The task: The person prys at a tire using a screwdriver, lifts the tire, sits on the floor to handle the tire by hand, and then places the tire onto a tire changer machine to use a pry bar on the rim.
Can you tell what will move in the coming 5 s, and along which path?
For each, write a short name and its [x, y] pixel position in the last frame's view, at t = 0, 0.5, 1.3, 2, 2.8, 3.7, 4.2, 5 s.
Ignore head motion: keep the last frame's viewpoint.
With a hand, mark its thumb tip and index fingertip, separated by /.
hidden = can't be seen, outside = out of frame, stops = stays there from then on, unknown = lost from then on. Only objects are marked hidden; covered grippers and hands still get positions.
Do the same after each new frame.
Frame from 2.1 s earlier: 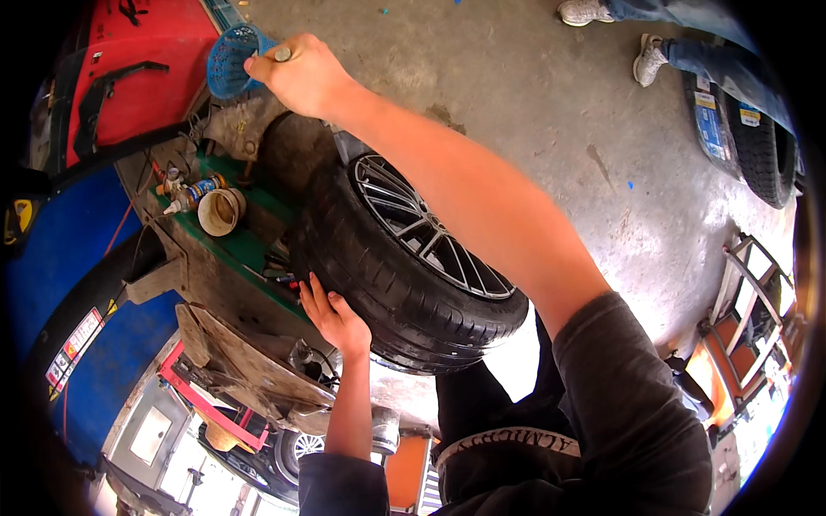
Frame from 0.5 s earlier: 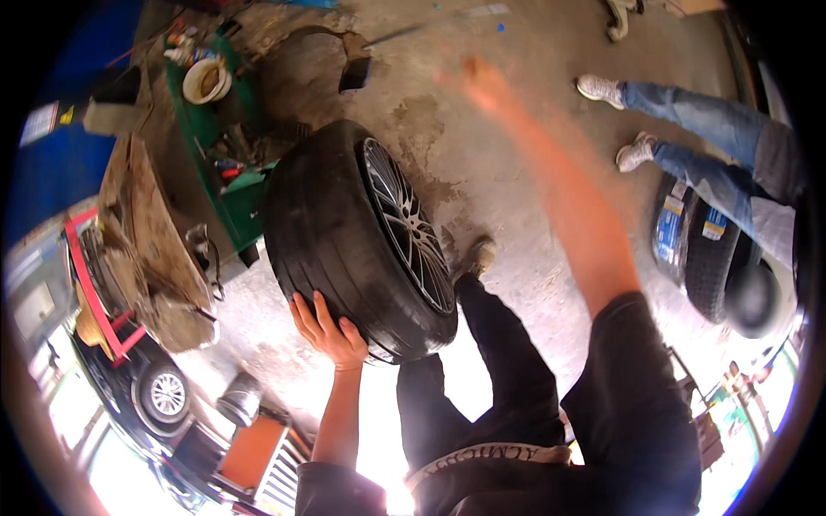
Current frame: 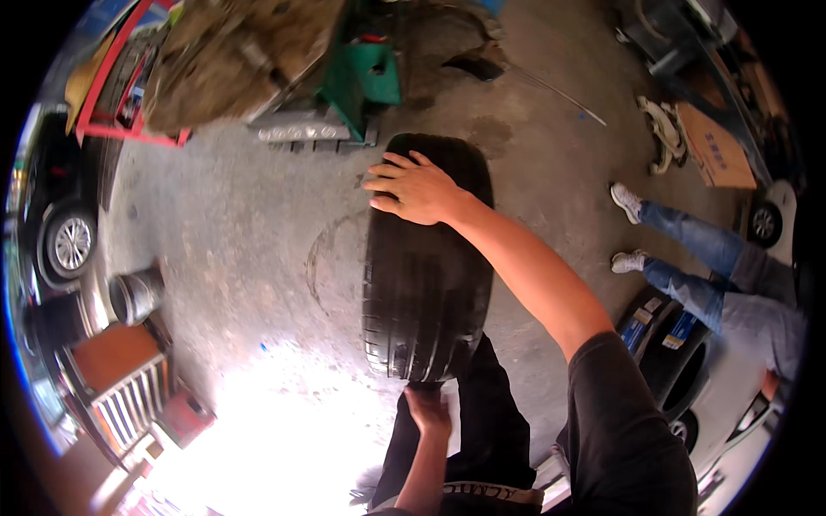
black tire on alloy wheel: [426, 258] [424, 291] [429, 231] [437, 157] [470, 178] [423, 190] [410, 208] [430, 119]
left hand: [411, 381]/[412, 376] [398, 381]/[428, 357] [441, 201]/[398, 165] [381, 221]/[384, 216] [409, 200]/[412, 217] [374, 144]/[376, 156] [345, 191]/[367, 205] [448, 200]/[458, 162]
right hand: [376, 202]/[372, 180] [399, 220]/[404, 209] [510, 267]/[506, 256] [518, 84]/[528, 107] [556, 78]/[550, 88] [489, 211]/[481, 213] [477, 188]/[454, 203] [568, 139]/[547, 155]

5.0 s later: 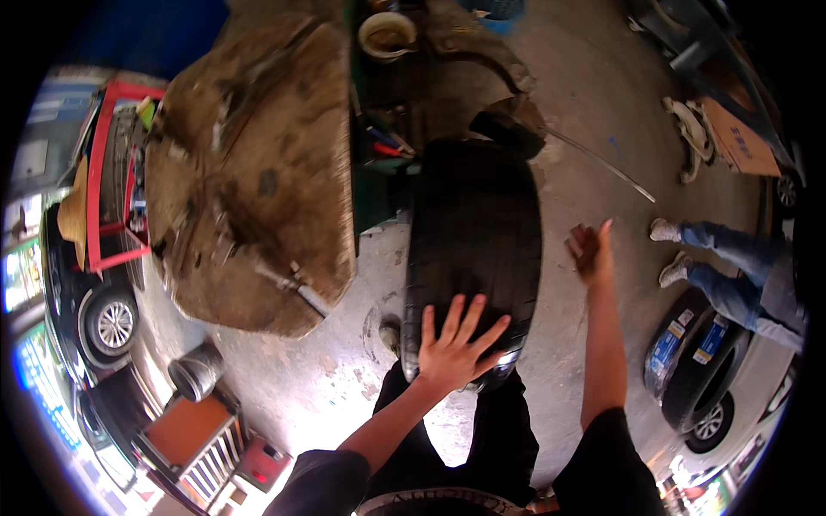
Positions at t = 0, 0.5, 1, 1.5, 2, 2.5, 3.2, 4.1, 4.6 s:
black tire on alloy wheel: [474, 258] [482, 225] [512, 182] [510, 201] [510, 200] [511, 200] [517, 176] [505, 207] [521, 214]
bead breaker arm with blade and long metal handle: [520, 116] [552, 105] [554, 99] [552, 101] [550, 106] [559, 108] [542, 94] [539, 115] [538, 100]
left hand: [499, 349]/[507, 317] [502, 328]/[507, 296] [497, 155]/[494, 127] [488, 181]/[488, 150] [491, 189]/[494, 156] [491, 192]/[495, 160] [509, 152]/[501, 118] [486, 250]/[488, 209] [498, 250]/[499, 208]
right hand: [609, 221]/[586, 223] [666, 126]/[666, 143] [609, 29]/[598, 47] [611, 32]/[596, 44] [605, 29]/[591, 43] [609, 27]/[604, 45] [575, 65]/[570, 83] [582, 30]/[572, 37] [561, 208]/[562, 210]

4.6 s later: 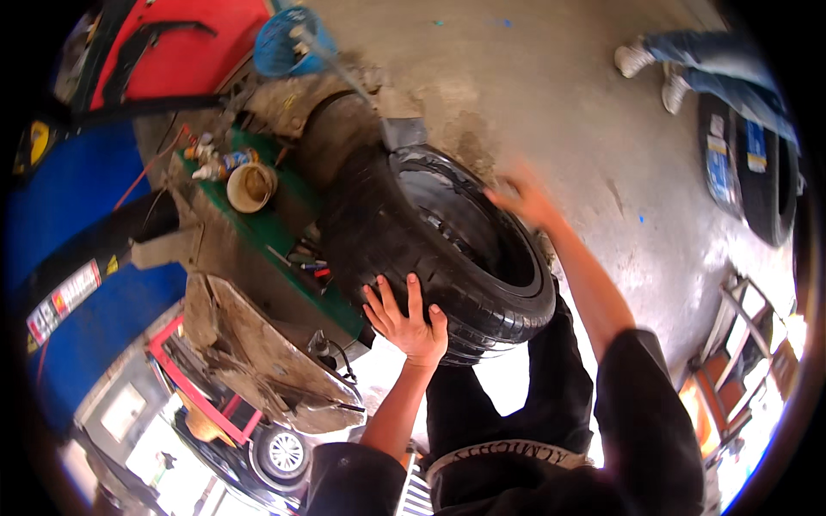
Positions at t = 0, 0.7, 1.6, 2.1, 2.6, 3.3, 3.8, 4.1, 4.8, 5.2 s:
black tire on alloy wheel: [436, 255] [416, 258] [421, 260] [423, 257] [425, 258] [423, 259] [427, 258] [426, 262] [428, 261] [432, 265]
bead breaker arm with blade and long metal handle: [391, 126] [391, 126] [389, 106] [394, 106] [395, 106] [390, 111] [391, 113] [390, 133] [384, 127] [379, 129]
left hand: [435, 303]/[411, 274] [400, 312]/[416, 294] [401, 271]/[380, 242] [396, 264]/[374, 233] [394, 262]/[373, 232] [401, 262]/[378, 231] [398, 264]/[375, 233] [396, 266]/[372, 235] [393, 267]/[372, 239] [389, 269]/[370, 242]
right hand: [482, 193]/[498, 171] [468, 309]/[476, 245] [266, 30]/[297, 36] [358, 2]/[367, 19] [363, 1]/[372, 18] [353, 12]/[370, 46] [341, 21]/[362, 54] [329, 44]/[349, 70] [366, 21]/[313, 57] [490, 129]/[476, 123]

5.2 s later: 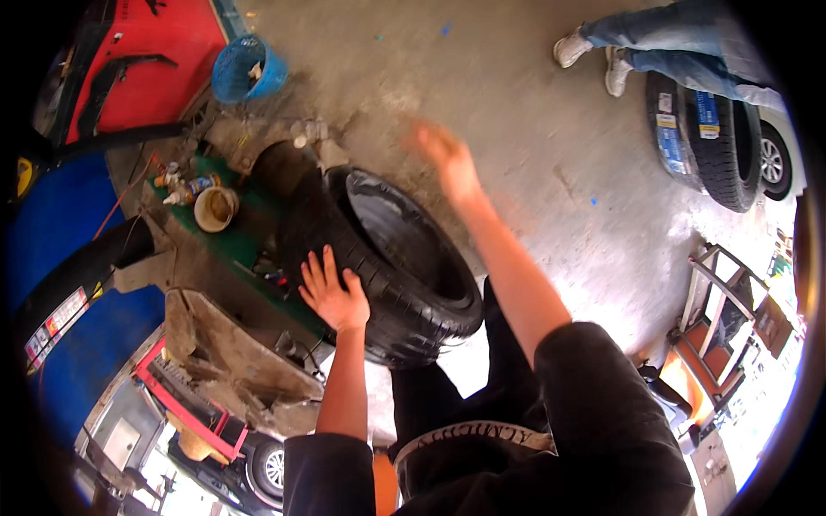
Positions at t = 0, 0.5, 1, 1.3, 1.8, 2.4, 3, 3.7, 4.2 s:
black tire on alloy wheel: [385, 264] [435, 251] [446, 251] [404, 254] [384, 276] [441, 318] [496, 349] [420, 293] [366, 300]
bead breaker arm with blade and long metal handle: [323, 147] [356, 146] [348, 139] [345, 136] [339, 130] [345, 121] stops
left hand: [346, 272]/[326, 249] [329, 256]/[309, 240] [341, 237]/[323, 216] [353, 250]/[328, 231] [371, 257]/[341, 236] [511, 377]/[492, 370] [454, 379]/[472, 362] [379, 342]/[395, 321] [405, 307]/[380, 287]
right hand: [418, 135]/[409, 131] [282, 206]/[325, 141] [243, 105]/[250, 100] [281, 100]/[288, 97] [300, 21]/[312, 17] [425, 231]/[435, 239] [525, 320]/[528, 331] [465, 262]/[468, 275] [405, 202]/[419, 210]

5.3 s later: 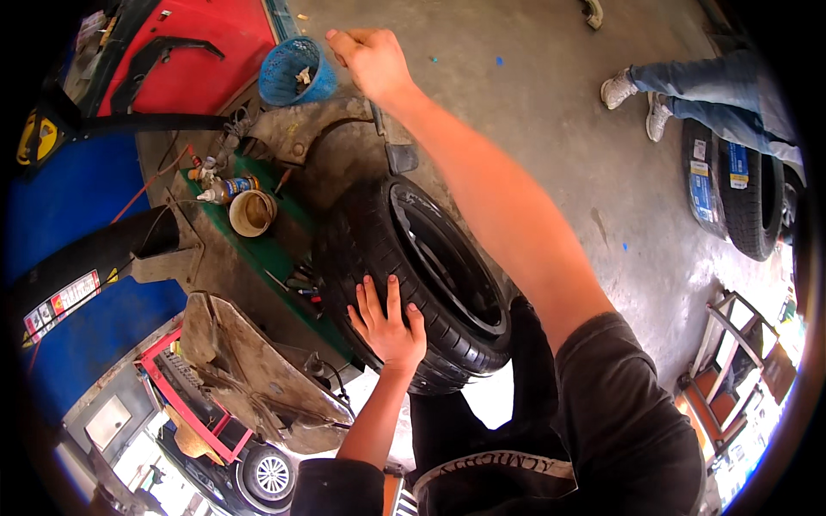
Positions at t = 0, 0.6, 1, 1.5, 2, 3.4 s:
black tire on alloy wheel: [410, 284] [413, 287] [412, 285] [414, 287] [418, 295] [420, 298]
bead breaker arm with blade and long metal handle: [391, 139] [389, 144] [388, 143] [372, 167] [353, 182] [382, 157]
left hand: [408, 305]/[391, 275] [414, 310]/[400, 279] [423, 316]/[416, 285] [421, 311]/[415, 281] [418, 312]/[410, 284] [448, 287]/[428, 257]
right hand: [331, 34]/[346, 64] [343, 43]/[356, 77] [346, 45]/[362, 77] [336, 111]/[355, 138] [288, 161]/[314, 154] [348, 49]/[359, 46]

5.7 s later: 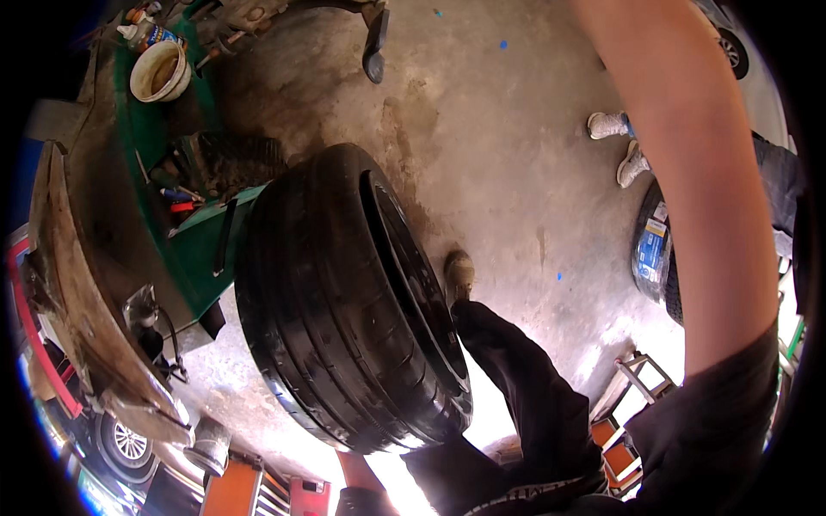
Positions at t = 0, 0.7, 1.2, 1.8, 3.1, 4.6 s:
black tire on alloy wheel: [351, 299] [396, 347] [388, 355] [331, 297] [323, 210] [323, 215]
bead breaker arm with blade and long metal handle: [377, 28] [362, 52] [362, 52] [362, 52] [362, 42] [337, 59]

